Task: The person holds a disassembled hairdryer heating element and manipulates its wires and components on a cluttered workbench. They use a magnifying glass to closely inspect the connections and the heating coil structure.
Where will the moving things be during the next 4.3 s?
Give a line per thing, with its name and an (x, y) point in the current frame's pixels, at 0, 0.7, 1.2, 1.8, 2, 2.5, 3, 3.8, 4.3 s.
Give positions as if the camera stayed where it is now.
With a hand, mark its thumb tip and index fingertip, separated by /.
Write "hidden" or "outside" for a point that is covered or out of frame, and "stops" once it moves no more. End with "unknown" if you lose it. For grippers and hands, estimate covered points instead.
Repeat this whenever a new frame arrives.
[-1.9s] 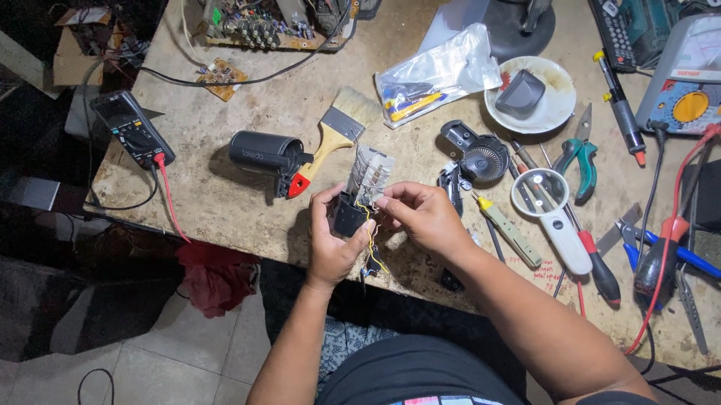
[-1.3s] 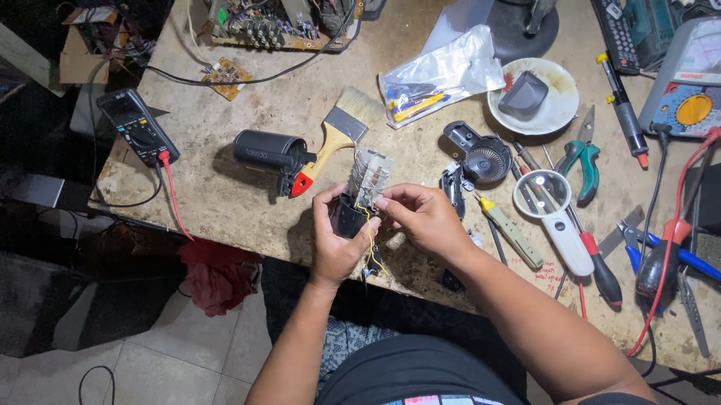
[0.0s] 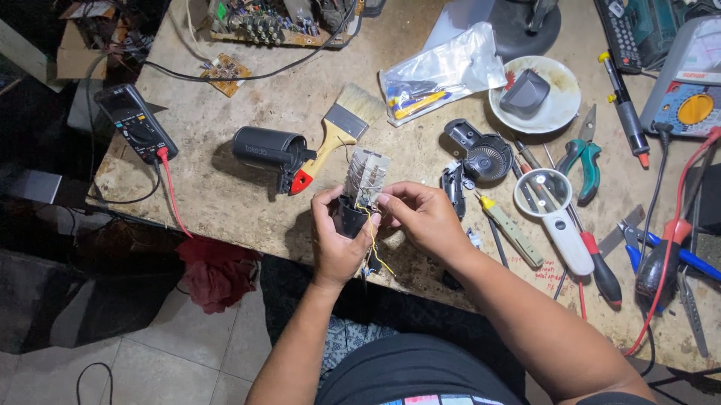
hairdryer heating element assembly with black motor and wires: (359, 201) (362, 202) (365, 201) (361, 206) (360, 205) (361, 205) (358, 209) (347, 209) (354, 211)
left hand: (377, 218)/(341, 193) (380, 222)/(342, 198) (365, 211)/(350, 196) (377, 211)/(343, 195) (374, 210)/(341, 196) (372, 210)/(341, 198) (365, 212)/(337, 199) (324, 203)/(348, 188) (353, 206)/(337, 190)
right hand: (380, 198)/(377, 195) (384, 195)/(380, 197) (386, 193)/(382, 197) (381, 194)/(379, 198) (381, 193)/(379, 197) (382, 194)/(382, 197) (380, 199)/(379, 200) (371, 226)/(364, 214) (378, 212)/(372, 206)

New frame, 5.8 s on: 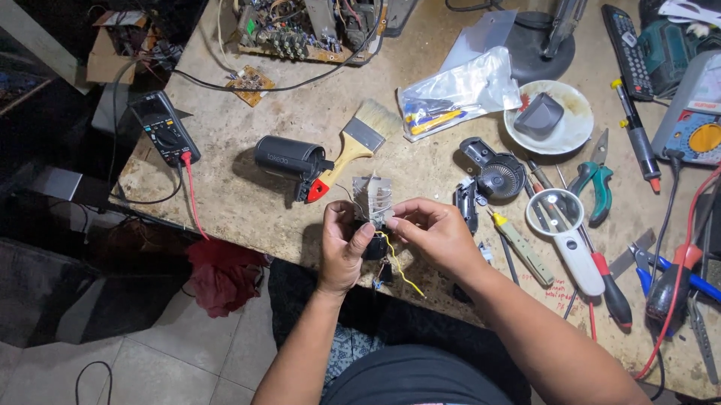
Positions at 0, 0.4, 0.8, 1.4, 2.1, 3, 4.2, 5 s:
hairdryer heating element assembly with black motor and wires: (372, 219) (358, 222) (351, 221) (359, 188) (380, 197) stops
left hand: (374, 220)/(354, 207) (341, 220)/(359, 198) (332, 218)/(367, 206) (347, 184)/(356, 181) (376, 193)/(359, 180) (381, 192)/(363, 187) stops
right hand: (389, 225)/(389, 213) (387, 231)/(385, 221) (388, 225)/(385, 226) (395, 214)/(390, 207) (393, 205)/(393, 196) (399, 192)/(404, 187) stops

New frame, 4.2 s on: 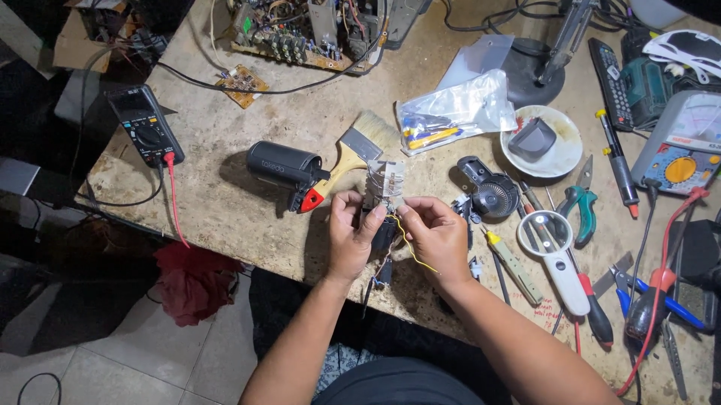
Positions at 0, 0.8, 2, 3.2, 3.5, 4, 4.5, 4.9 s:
left hand: (386, 208)/(367, 200) (389, 207)/(367, 200) (391, 211)/(365, 202) (398, 216)/(372, 205) stops

